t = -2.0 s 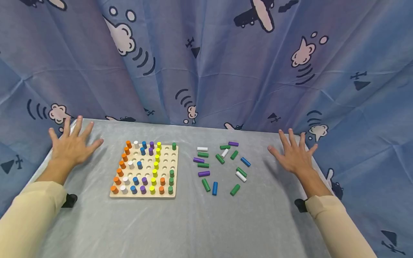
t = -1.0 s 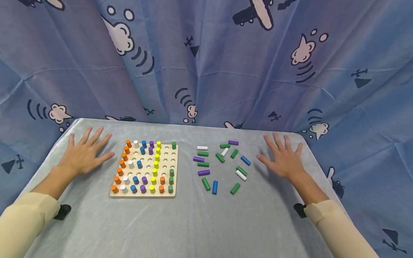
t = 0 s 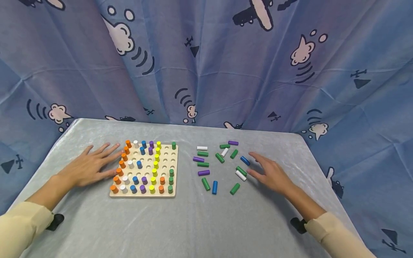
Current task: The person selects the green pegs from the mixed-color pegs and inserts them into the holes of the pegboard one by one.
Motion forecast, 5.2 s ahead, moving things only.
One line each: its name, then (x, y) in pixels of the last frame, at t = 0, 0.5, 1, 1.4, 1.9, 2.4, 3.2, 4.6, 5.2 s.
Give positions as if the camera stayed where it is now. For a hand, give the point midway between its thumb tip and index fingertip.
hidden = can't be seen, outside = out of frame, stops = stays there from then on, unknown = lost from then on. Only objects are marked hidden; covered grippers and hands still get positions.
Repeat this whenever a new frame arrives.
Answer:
green peg: (241, 171) (241, 171) (241, 170) (241, 170) (241, 168) (239, 165) (231, 161) (178, 142) (168, 142)
right hand: (255, 161) (252, 167) (251, 169) (251, 171) (252, 167) (248, 161) (237, 155) (185, 137) (175, 136)

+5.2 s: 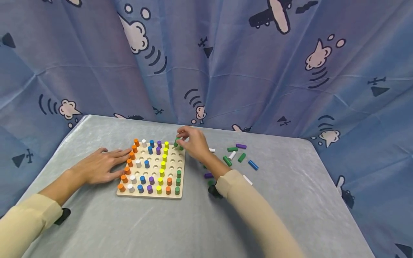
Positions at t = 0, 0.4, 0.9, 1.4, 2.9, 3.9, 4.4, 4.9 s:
green peg: (242, 158) (242, 158) (242, 158) (242, 158) (242, 157) (246, 154) (242, 154) (230, 146)
right hand: (184, 137) (182, 139) (181, 139) (201, 136) (250, 153) (252, 149) (248, 148) (236, 140)

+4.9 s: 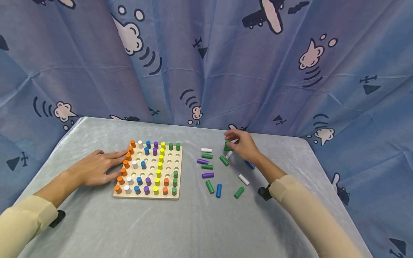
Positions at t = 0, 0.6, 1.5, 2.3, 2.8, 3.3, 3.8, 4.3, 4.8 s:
green peg: (226, 145) (197, 141) (173, 151) (170, 151) stops
right hand: (232, 139) (202, 135) (180, 144) (176, 147) (183, 143) (220, 140) (238, 145) stops

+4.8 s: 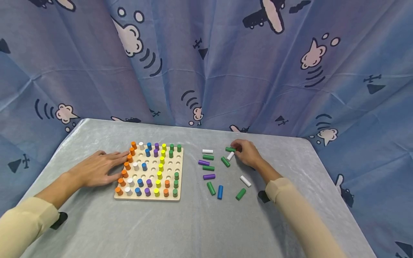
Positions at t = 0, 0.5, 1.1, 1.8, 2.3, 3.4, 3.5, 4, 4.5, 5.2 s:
green peg: (230, 149) (231, 149) (231, 148) (224, 144) (200, 148) (179, 153) stops
right hand: (240, 149) (242, 146) (238, 143) (230, 139) (207, 143) (185, 148) (185, 148) (184, 149) (196, 144) (230, 154)

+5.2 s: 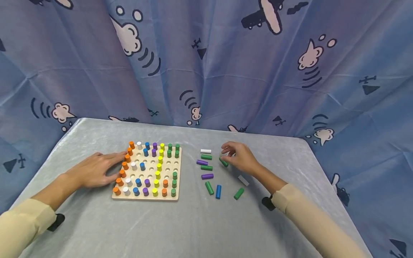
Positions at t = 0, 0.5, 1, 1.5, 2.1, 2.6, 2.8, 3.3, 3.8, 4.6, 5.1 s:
green peg: (223, 162) (223, 162) (223, 161) (223, 160) (224, 160) (220, 160) (218, 159) (208, 154) (191, 153) (174, 160) (170, 160)
right hand: (228, 154) (232, 161) (232, 163) (233, 161) (233, 156) (226, 156) (224, 155) (214, 149) (197, 149) (180, 154) (177, 154)

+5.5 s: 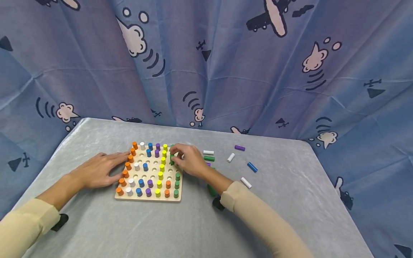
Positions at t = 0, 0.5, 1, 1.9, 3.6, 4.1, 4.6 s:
green peg: (242, 196) (242, 196) (242, 196) (242, 196) (240, 192) (239, 186) (232, 181)
right hand: (177, 155) (176, 158) (190, 159) (228, 176) (247, 190) (243, 184) (236, 181)

